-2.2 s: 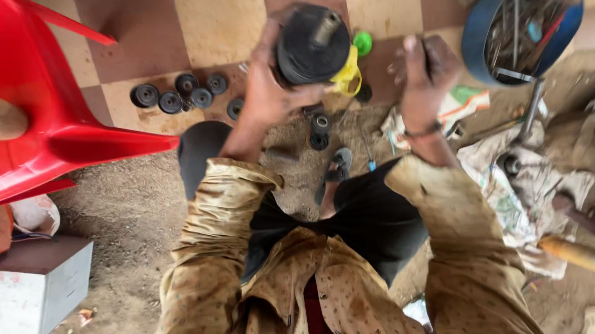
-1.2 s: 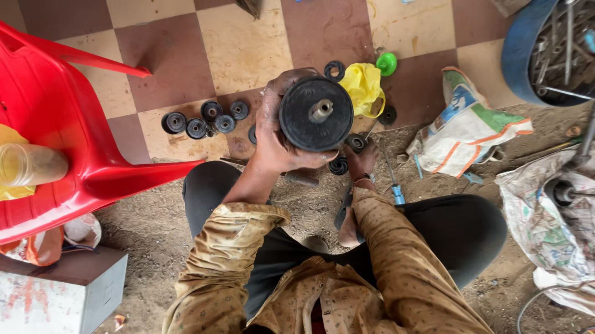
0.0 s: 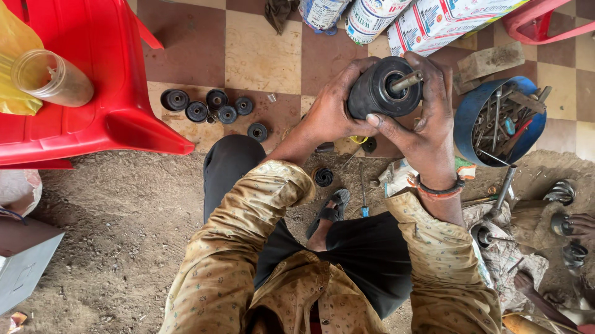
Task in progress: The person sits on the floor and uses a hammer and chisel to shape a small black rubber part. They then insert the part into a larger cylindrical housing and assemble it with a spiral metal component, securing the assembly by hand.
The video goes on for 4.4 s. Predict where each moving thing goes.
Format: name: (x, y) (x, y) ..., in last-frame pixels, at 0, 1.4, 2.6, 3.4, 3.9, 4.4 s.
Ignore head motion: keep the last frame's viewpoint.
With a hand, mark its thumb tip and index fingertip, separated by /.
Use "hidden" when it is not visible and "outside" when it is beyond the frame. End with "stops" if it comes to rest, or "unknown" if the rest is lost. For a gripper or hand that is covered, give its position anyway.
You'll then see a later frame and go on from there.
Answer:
long black cylindrical pump housing with shaft: (370, 96) (377, 113) (392, 104) (390, 81) (395, 92) (376, 112)
round black cap with metal center ring: (397, 86) (394, 100) (387, 91) (340, 130) (329, 100) (354, 97)
flat dark olive disc with hub: (369, 144) (369, 144) hidden (379, 137) (409, 137) (421, 59)
left hand: (381, 127)/(376, 64) (392, 149)/(360, 41) (411, 126)/(405, 62) (394, 89)/(364, 74) (394, 127)/(366, 79) (391, 136)/(370, 72)
right hand: (373, 121)/(413, 67) outside (396, 97)/(402, 86) (382, 136)/(387, 126) (418, 119)/(412, 119) (461, 72)/(452, 52)

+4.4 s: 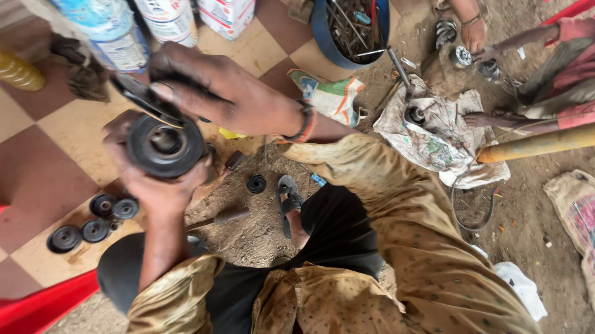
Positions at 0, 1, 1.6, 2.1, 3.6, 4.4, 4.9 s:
long black cylindrical pump housing with shaft: (177, 153) (151, 183) (146, 182) (147, 175) (145, 185) stops
round black cap with metal center ring: (165, 144) (193, 101) (184, 103) (179, 101) (175, 97) (172, 112) (178, 95)
flat dark olive disc with hub: (147, 100) (210, 66) (187, 80) (189, 71) (166, 78) (179, 90) (173, 69)
left hand: (208, 160)/(138, 127) (232, 122)/(155, 79) (227, 122)/(147, 77) (227, 118)/(145, 71) (220, 115)/(133, 74) (223, 119)/(136, 81) (221, 113)/(137, 75)
right hand: (171, 97)/(157, 80) (201, 68)/(199, 52) (195, 94)/(154, 76) (197, 86)/(171, 53) (162, 89)/(148, 62) (176, 92)/(167, 72) (166, 71)/(158, 50)

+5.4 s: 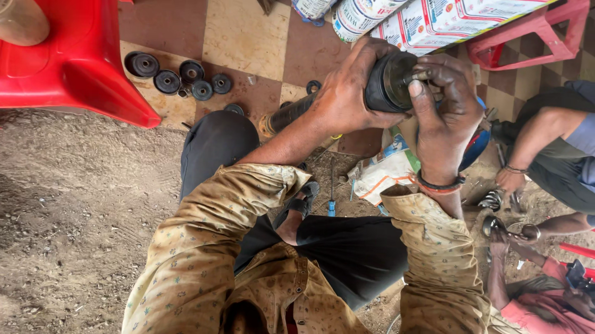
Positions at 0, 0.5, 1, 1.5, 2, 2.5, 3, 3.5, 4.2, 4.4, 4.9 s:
long black cylindrical pump housing with shaft: (305, 109) (312, 107) (373, 102) (407, 80) (408, 81) (388, 89) (387, 85) (382, 85) (410, 78) (402, 111) (425, 127)
round black cap with metal center ring: (379, 86) (376, 85) hidden hidden hidden hidden hidden hidden (432, 72) (438, 82) (439, 104)
flat dark olive disc with hub: (403, 82) (402, 81) (398, 90) (413, 77) (412, 78) (410, 79) (417, 73) (418, 69) (532, 75) (434, 124) (389, 139)
black spiral impeller: (302, 166) (302, 166) (302, 166) (315, 162) (330, 159) (346, 154) (480, 109) (511, 77) outside (473, 140) (428, 152)
left hand: (403, 115)/(393, 50) (402, 118)/(391, 53) (396, 125)/(386, 62) (410, 122)/(415, 47) (414, 123)/(411, 45) (410, 117)/(404, 52) (411, 113)/(409, 42) (408, 116)/(404, 38) (433, 108)/(440, 34) (424, 96)/(443, 67) (430, 95)/(437, 80)
right hand: (411, 86)/(420, 78) (436, 84)/(438, 68) (369, 112)/(373, 101) (304, 157)/(314, 146) (308, 154)/(318, 142) (346, 144)/(346, 138) (490, 116)/(474, 91) (443, 88)/(460, 58) (542, 99)/(550, 85) (446, 129)/(441, 119) (397, 145)/(397, 136)

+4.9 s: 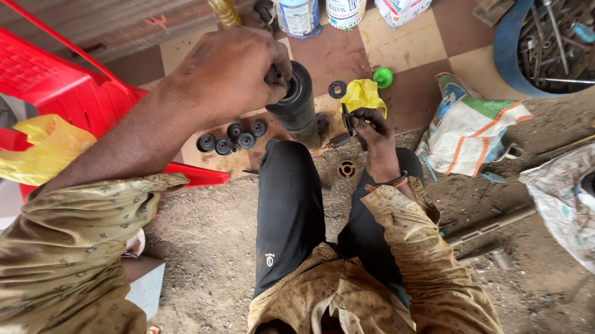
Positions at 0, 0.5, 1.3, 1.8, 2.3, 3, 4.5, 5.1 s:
long black cylindrical pump housing with shaft: (297, 113) (306, 111) (306, 109) (310, 108) (308, 109) (309, 109) (326, 77) (304, 97)
round black cap with metal center ring: (296, 88) (293, 85) (291, 82) (293, 85) (292, 84) (293, 83) (290, 65) (284, 73)
flat dark olive disc with hub: (347, 120) (348, 121) (339, 123) (342, 124) (339, 123) (344, 122) (360, 132) (366, 76)
black spiral impeller: (366, 119) (394, 119) (386, 121) (397, 122) (391, 121) (402, 118) (386, 112) (403, 69)
left hand: (273, 90)/(278, 73) (263, 83)/(278, 72) (264, 75)/(280, 65) (266, 76)/(283, 69) (266, 76)/(283, 68) (270, 75)/(285, 69) (285, 66)/(284, 61) (275, 75)/(273, 52)
right hand: (357, 121)/(357, 112) (357, 124)/(357, 115) (351, 126)/(350, 118) (353, 126)/(354, 117) (350, 125)/(349, 117) (354, 124)/(354, 116) (362, 128)/(369, 130) (371, 80)/(376, 73)

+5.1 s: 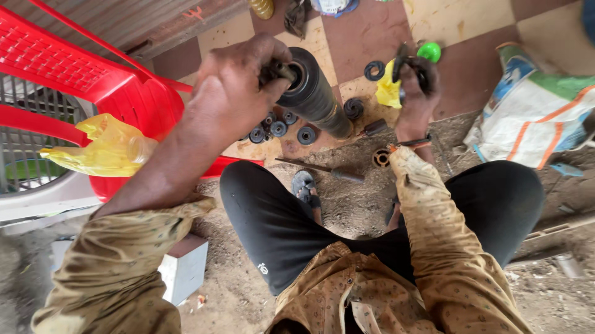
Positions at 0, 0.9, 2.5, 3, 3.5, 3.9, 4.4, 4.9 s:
long black cylindrical pump housing with shaft: (318, 100) (289, 121) (334, 90) (349, 65) (332, 85) (270, 112) (308, 91) (301, 100)
flat dark olive disc with hub: (400, 63) (247, 72) (285, 78) (283, 52) (262, 60) (158, 76) (226, 57) (240, 55)
black spiral impeller: (420, 74) (185, 111) (427, 109) (469, 52) hidden hidden hidden hidden
left hand: (286, 78)/(282, 55) (305, 110)/(244, 46) (268, 80)/(269, 69) (270, 52)/(266, 45) (250, 55)/(250, 47) (150, 79)/(145, 76) (216, 54)/(212, 42) (228, 52)/(227, 44)
right hand: (406, 68)/(411, 59) (269, 70)/(261, 53) (413, 97)/(420, 113) unknown

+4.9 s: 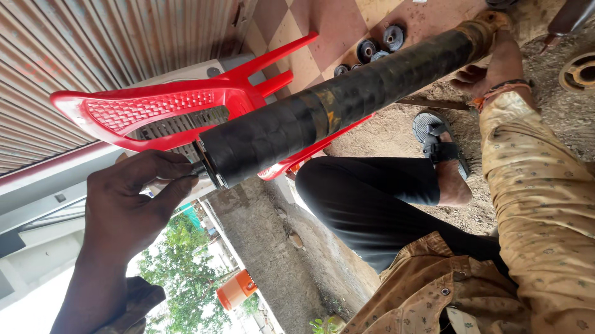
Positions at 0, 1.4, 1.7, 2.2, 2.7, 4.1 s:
long black cylindrical pump housing with shaft: (335, 105) (333, 104) (336, 105) (334, 106) (332, 104) (343, 93)
flat dark olive disc with hub: (206, 165) (206, 163) (206, 165) (206, 165) (202, 159) (215, 153)
left hand: (190, 181)/(186, 174) (191, 182)/(187, 171) (190, 180)/(186, 169) (189, 182)/(183, 174) (186, 174)/(182, 165) (205, 165)/(198, 161)
right hand: (503, 18)/(486, 41) (505, 7)/(467, 14) (503, 8)/(468, 20) (505, 4)/(463, 16) (500, 2)/(464, 14) outside

